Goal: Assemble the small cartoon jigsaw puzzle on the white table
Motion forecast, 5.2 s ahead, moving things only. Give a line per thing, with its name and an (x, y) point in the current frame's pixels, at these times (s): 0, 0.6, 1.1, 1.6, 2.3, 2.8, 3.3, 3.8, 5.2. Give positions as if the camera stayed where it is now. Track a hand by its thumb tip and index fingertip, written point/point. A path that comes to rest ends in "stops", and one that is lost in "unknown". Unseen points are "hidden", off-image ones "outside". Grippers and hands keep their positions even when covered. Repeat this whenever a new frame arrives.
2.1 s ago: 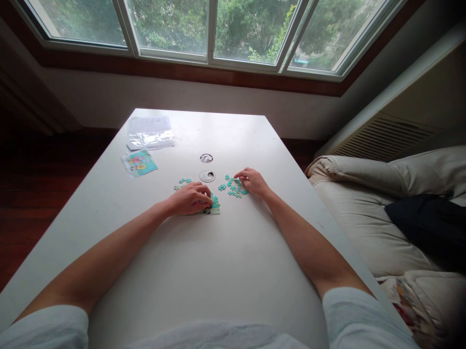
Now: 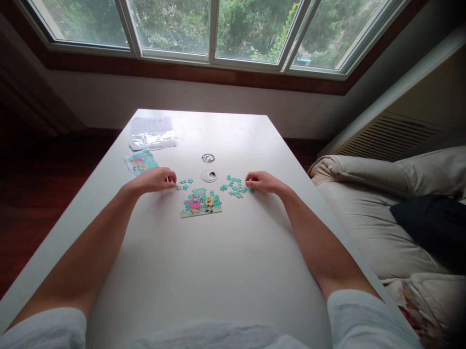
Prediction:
pale green jigsaw piece: (178, 188) (179, 185) (180, 185) (180, 181) (183, 184) (177, 181) (181, 184) (185, 184) (220, 207)
left hand: (177, 186)/(176, 185) (177, 189)/(177, 186) (178, 189)/(177, 186) (177, 184)/(178, 185) (181, 189)/(180, 189) (175, 182)/(176, 182) (180, 189)/(178, 188) (183, 186)/(185, 186) (215, 211)/(218, 211)
right hand: (248, 184)/(248, 186) (248, 184)/(248, 186) (248, 183)/(248, 185) (248, 183)/(248, 185) (248, 183)/(248, 184) (248, 182)/(248, 184) (248, 183)/(248, 184) (248, 176)/(249, 179) (226, 206)/(229, 209)

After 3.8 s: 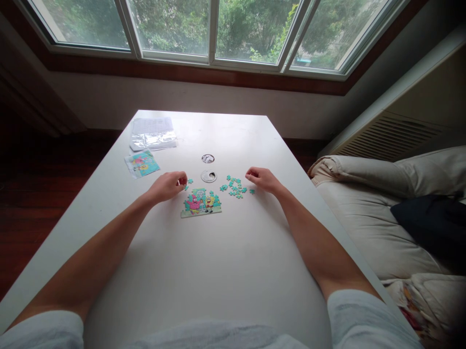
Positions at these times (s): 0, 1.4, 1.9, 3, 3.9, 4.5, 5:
pale green jigsaw piece: (185, 184) (219, 207) stops
left hand: (183, 186)/(185, 186) (214, 211)/(217, 211) (214, 211)/(220, 211) (213, 213)/(219, 212) (211, 208)/(216, 211) stops
right hand: (247, 177)/(248, 179) (225, 206)/(228, 210) (225, 207)/(229, 209) (244, 181)/(242, 181) (236, 184)/(235, 185) stops

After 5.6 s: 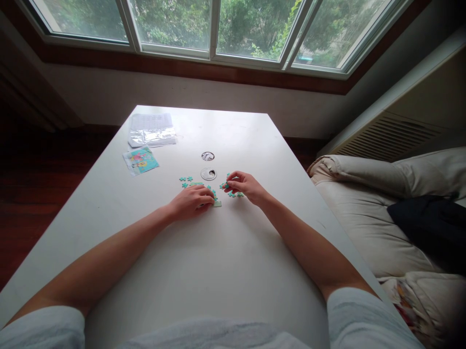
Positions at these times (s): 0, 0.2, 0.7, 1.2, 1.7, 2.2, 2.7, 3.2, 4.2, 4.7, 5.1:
teal jigsaw piece: (226, 186) (224, 189) (219, 199) (218, 199) (219, 199) (219, 200) (222, 203) stops
left hand: (211, 204)/(214, 206) (211, 204)/(215, 206) (210, 206)/(220, 206) (211, 206)/(221, 207) (212, 206)/(221, 207) (211, 207)/(220, 207) (213, 213)/(223, 209) (213, 214)/(223, 210) (213, 207)/(220, 206) (212, 205)/(215, 207) (212, 206)/(216, 207)
right hand: (226, 182)/(229, 182) (224, 185)/(227, 185) (221, 197)/(221, 197) (221, 196)/(219, 197) (220, 197)/(220, 197) (229, 184)/(226, 185) (233, 182)/(229, 178) (228, 187)/(228, 186) (225, 189)/(226, 188) (224, 192)/(225, 192) (226, 191)/(225, 192)

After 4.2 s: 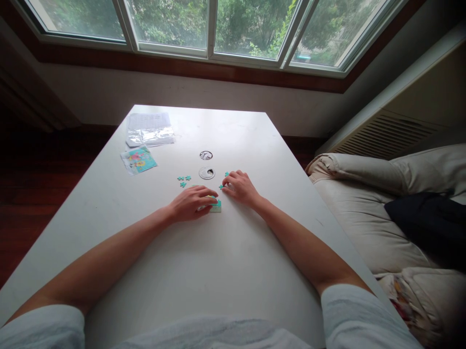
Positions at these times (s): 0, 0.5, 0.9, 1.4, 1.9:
teal jigsaw piece: (221, 187) (221, 189) (219, 191) (216, 197) (217, 198)
right hand: (223, 188)/(224, 187) (222, 191)/(223, 191) (223, 190)/(223, 191) (221, 196)/(218, 196) (220, 196)/(221, 197)

